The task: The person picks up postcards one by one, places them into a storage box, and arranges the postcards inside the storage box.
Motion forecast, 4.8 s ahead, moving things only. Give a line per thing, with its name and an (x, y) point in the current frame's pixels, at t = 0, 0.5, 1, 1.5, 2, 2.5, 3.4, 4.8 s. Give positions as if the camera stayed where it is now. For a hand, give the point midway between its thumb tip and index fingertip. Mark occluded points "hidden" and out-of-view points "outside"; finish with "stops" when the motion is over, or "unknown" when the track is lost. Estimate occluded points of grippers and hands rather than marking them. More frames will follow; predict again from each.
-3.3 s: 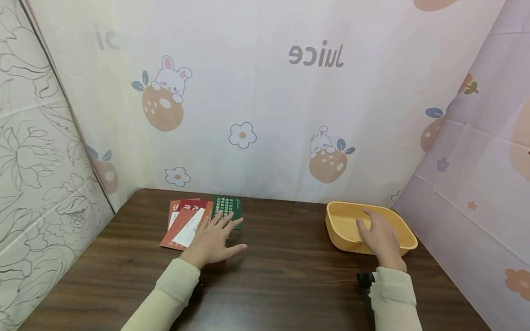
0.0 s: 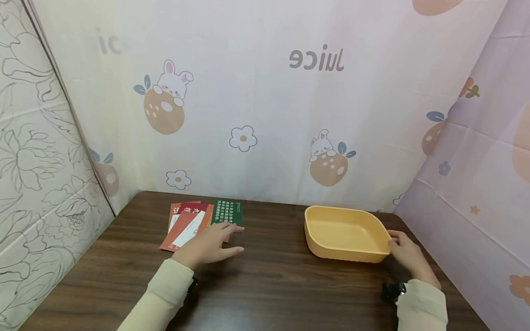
yellow plastic storage box: (347, 234) (337, 237) (328, 239) (315, 243) (305, 243) (303, 243) (294, 248) (273, 257)
left hand: (250, 241) (238, 234) (231, 231) (217, 226) (212, 224) (209, 223) (197, 223) (197, 219)
right hand: (400, 236) (388, 237) (378, 240) (364, 241) (353, 239) (345, 229) (334, 227) (316, 240)

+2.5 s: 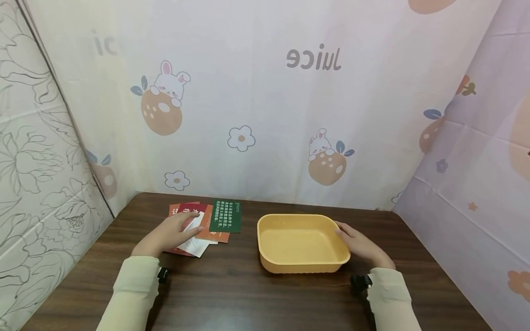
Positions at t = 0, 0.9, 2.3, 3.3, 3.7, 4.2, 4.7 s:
yellow plastic storage box: (302, 243) (294, 248) (273, 257) stops
left hand: (208, 223) (196, 223) (196, 220) (220, 208) (224, 212) (228, 219) (229, 219)
right hand: (344, 227) (333, 226) (315, 239) stops

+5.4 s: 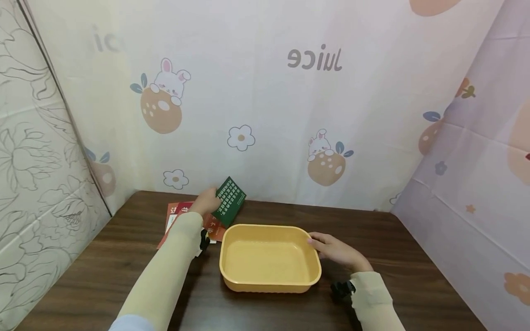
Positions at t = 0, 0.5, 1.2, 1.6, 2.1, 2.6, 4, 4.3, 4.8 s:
green postcard with white text: (227, 202) (229, 196) (244, 197) (255, 218) (264, 240) (265, 256) (266, 265) stops
left hand: (227, 199) (227, 189) (245, 183) (258, 201) (269, 224) (271, 241) (271, 257) (274, 252) (268, 227)

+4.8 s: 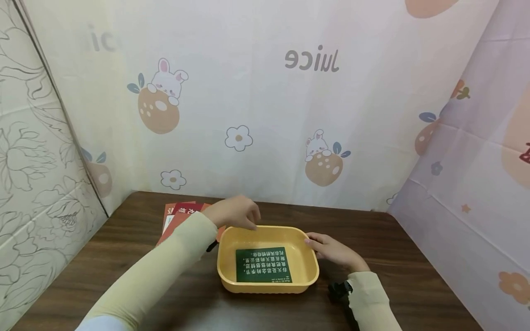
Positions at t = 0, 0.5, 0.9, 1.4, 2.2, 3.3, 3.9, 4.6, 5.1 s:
orange postcard with white calligraphy: (215, 230) (215, 230) (215, 230) (215, 230) (211, 223) (207, 219) (203, 213) (226, 214) (241, 217)
left hand: (265, 227) (244, 214) (228, 213) (216, 218) (215, 222) (206, 209) (204, 201) (223, 198) (238, 200)

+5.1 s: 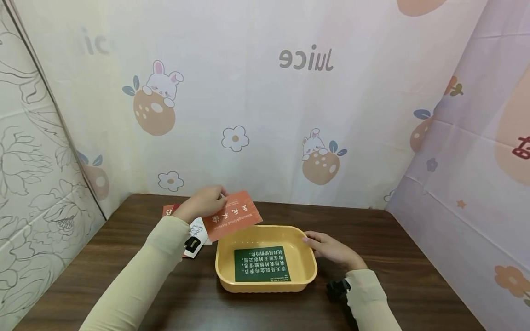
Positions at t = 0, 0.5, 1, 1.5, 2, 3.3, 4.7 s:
orange postcard with white calligraphy: (231, 215) (244, 221) (259, 238) (262, 252) (263, 256) (261, 262) (262, 263)
left hand: (235, 201) (251, 206) (268, 223) (276, 237) (274, 242) (269, 254) (270, 231)

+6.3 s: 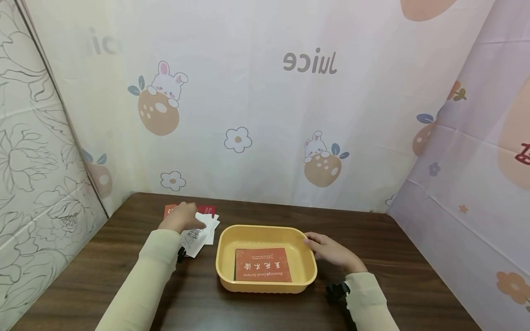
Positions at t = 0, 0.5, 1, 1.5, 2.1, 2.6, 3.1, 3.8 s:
white Good Luck postcard: (195, 234) (195, 234) (196, 235) (197, 234) (196, 231) (194, 225) (194, 218) (199, 211)
left hand: (207, 223) (203, 234) (202, 235) (202, 234) (194, 223) (193, 213) (197, 201) (203, 194)

